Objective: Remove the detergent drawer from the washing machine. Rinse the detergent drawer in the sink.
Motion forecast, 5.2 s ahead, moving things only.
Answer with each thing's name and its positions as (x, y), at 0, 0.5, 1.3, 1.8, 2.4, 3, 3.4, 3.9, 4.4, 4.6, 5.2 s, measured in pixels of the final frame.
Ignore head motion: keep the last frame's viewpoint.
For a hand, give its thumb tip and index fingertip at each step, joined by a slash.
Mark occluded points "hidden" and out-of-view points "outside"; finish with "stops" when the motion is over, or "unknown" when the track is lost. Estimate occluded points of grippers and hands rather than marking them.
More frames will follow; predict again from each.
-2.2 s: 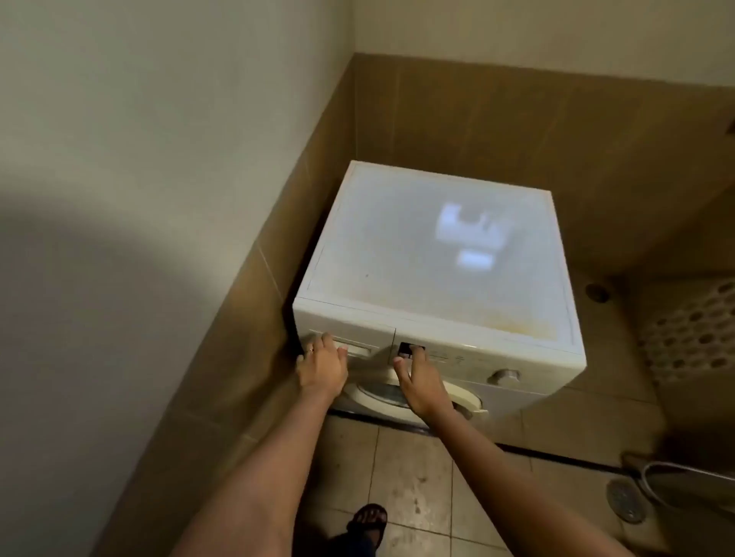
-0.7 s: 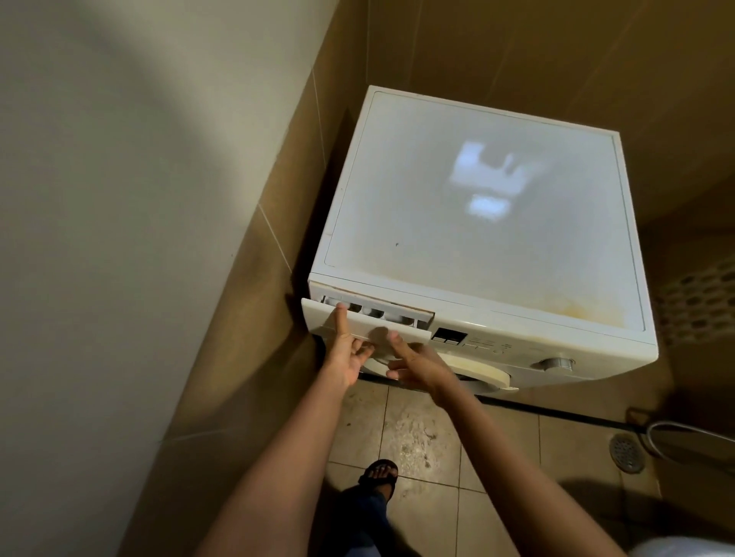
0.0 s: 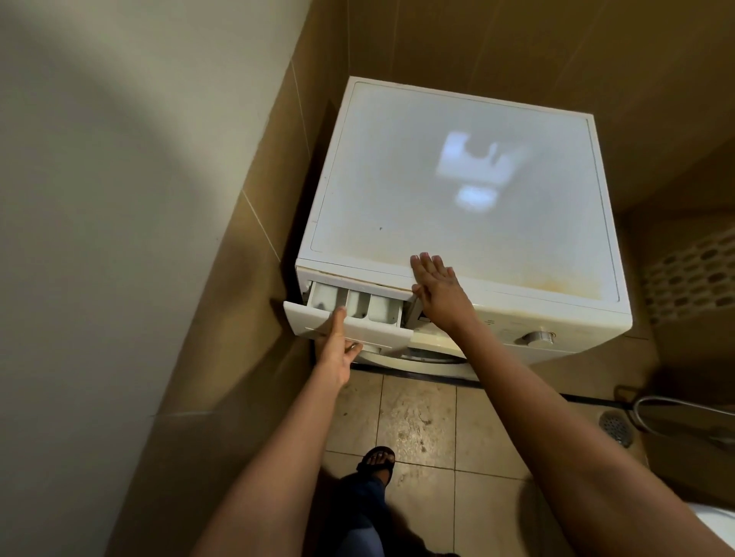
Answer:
white detergent drawer with blue insert: (351, 316) (346, 335) (344, 336) (343, 336) (340, 339) (348, 368) (401, 424) outside outside outside hidden
left hand: (349, 312)/(341, 320) (336, 358)/(329, 363) (337, 357)/(330, 360) (340, 359)/(337, 358) (329, 364)/(332, 362) (333, 406)/(339, 404) (387, 465)/(379, 451) outside outside outside unknown
right hand: (418, 283)/(417, 255) (419, 284)/(417, 256) (357, 297)/(365, 314) (358, 300)/(368, 309) (353, 305)/(364, 313) (358, 338)/(368, 349) (464, 389)/(463, 402) outside outside unknown

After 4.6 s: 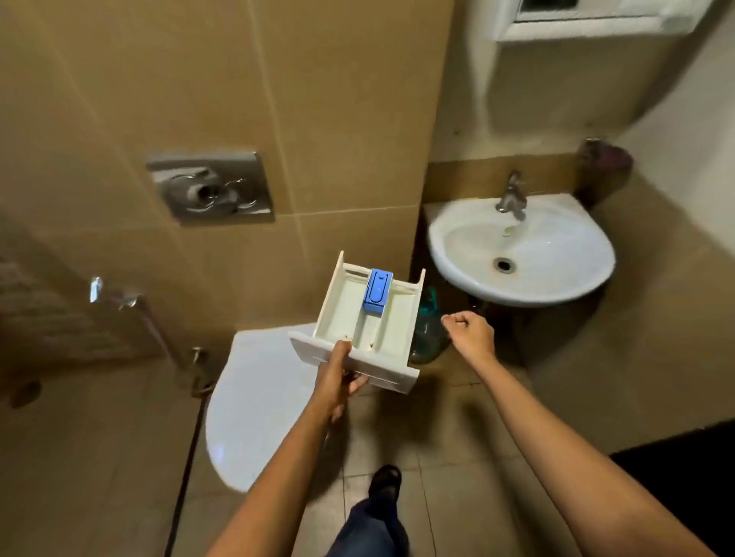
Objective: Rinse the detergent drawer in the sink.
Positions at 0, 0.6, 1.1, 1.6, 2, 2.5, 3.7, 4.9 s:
white detergent drawer with blue insert: (364, 324) (473, 252) (516, 242) (531, 243) (533, 244) (529, 244) (534, 245) (534, 253)
left hand: (350, 344)/(347, 343) (459, 250)/(453, 262) (500, 222)/(481, 252) (514, 225)/(502, 247) (520, 215)/(498, 243) (513, 222)/(496, 243) (510, 222)/(505, 238) (506, 224)/(505, 248)
right hand: (445, 316)/(446, 324) (543, 237)/(544, 246) (545, 184)/(545, 189) (518, 180)/(528, 183) (519, 181)/(519, 187) (526, 182)/(526, 186) (511, 222)/(512, 219) (512, 218)/(511, 213)

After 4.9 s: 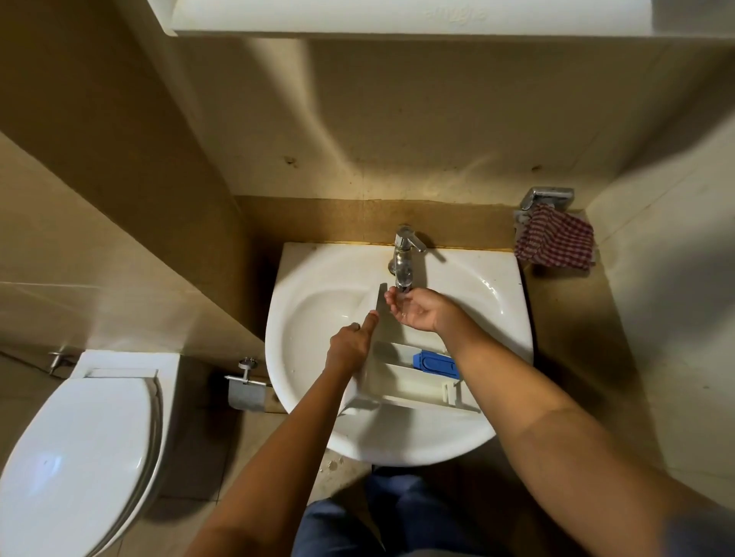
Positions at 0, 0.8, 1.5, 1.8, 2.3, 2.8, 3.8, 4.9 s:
white detergent drawer with blue insert: (402, 368) (395, 365) (397, 368) (397, 364) (390, 354) (391, 350) stops
left hand: (372, 313)/(367, 346) (373, 312)/(364, 341) (372, 313)/(362, 342) (373, 313)/(362, 346) (360, 308)/(351, 337) (357, 309)/(354, 330) (359, 309)/(364, 326) (360, 307)/(356, 318)
right hand: (396, 296)/(389, 293) (394, 296)/(388, 290) (389, 333)/(383, 339) (399, 295)/(391, 292) (385, 346)/(389, 363) (380, 351)/(389, 365) (370, 327)/(369, 333) (371, 332)/(367, 336)

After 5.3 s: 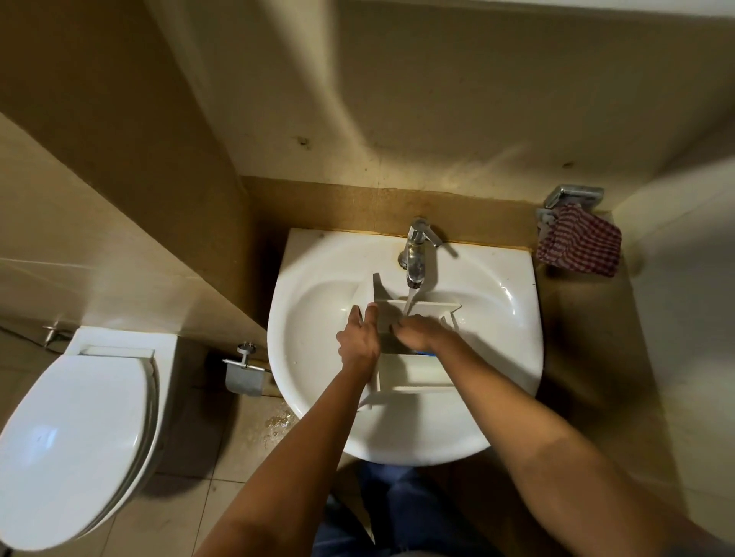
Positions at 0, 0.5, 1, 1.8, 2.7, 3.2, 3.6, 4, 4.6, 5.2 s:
right hand: (394, 324)/(398, 330) (390, 322)/(396, 328) (415, 297)/(410, 300) (368, 335)/(370, 304) (414, 322)/(422, 330) (406, 295)/(401, 290) (377, 331)/(365, 322) (387, 348)/(390, 323) (397, 350)/(403, 343) (406, 361)/(400, 360)

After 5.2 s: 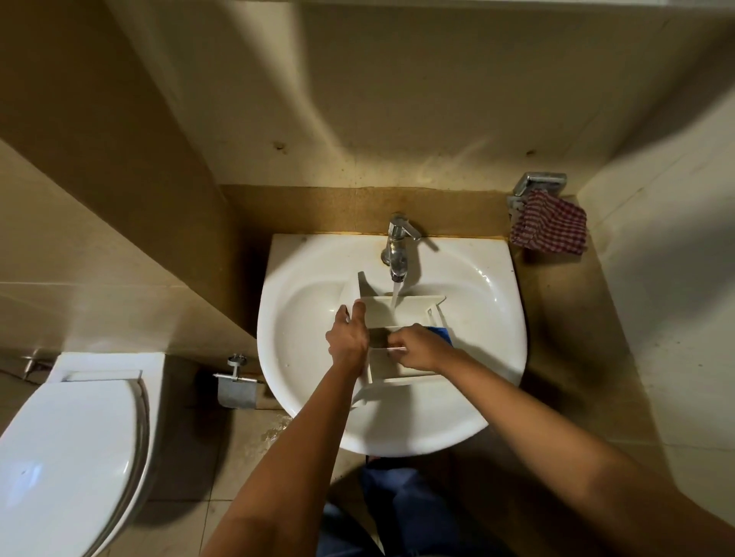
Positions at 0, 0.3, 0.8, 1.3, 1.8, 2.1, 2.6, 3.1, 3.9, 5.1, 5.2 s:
white detergent drawer with blue insert: (394, 340) (395, 339) (395, 338) (394, 340) (395, 341) (395, 340) (396, 340) (396, 340) (394, 341) (406, 351) (405, 353)
left hand: (356, 301)/(344, 306) (356, 300)/(344, 307) (356, 301)/(343, 306) (355, 302)/(343, 307) (355, 301)/(344, 307) (355, 300)/(343, 307) (355, 301)/(345, 308) (355, 301)/(351, 308) (356, 302)/(343, 306) (369, 304)/(376, 320) (370, 303)/(378, 318)
right hand: (395, 354)/(390, 353) (394, 351)/(381, 353) (393, 284)/(386, 280) (384, 359)/(393, 376) (398, 371)/(405, 384) (430, 368)/(438, 385) (416, 364)/(424, 354) (389, 371)/(392, 347) (389, 284)/(384, 277) (394, 290)/(387, 288) (397, 293)/(389, 288)

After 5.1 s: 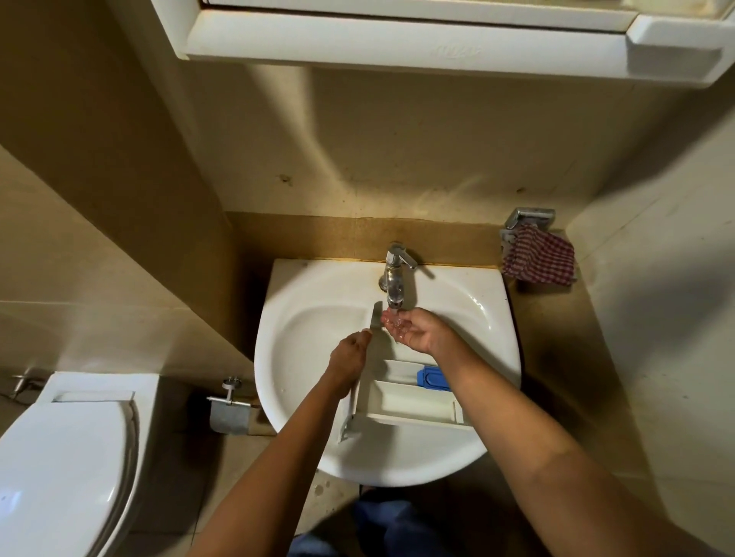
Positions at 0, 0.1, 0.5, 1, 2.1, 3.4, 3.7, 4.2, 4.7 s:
white detergent drawer with blue insert: (402, 378) (401, 379) (402, 374) (395, 374) (399, 370) (357, 380) (353, 381) (342, 385) (334, 369)
left hand: (367, 329)/(373, 346) (368, 328)/(374, 344) (361, 333)/(371, 346) (356, 332)/(369, 353) (350, 330)/(364, 351) (326, 349)/(302, 353) (323, 341)/(302, 353) (307, 359)/(280, 368) (306, 377)/(284, 396)
right hand: (391, 317)/(385, 314) (394, 319)/(386, 314) (395, 318)/(385, 316) (366, 350)/(356, 357) (358, 377)/(351, 360) (383, 336)/(386, 344) (392, 357)/(383, 345) (387, 353)/(377, 348) (381, 321)/(383, 330)

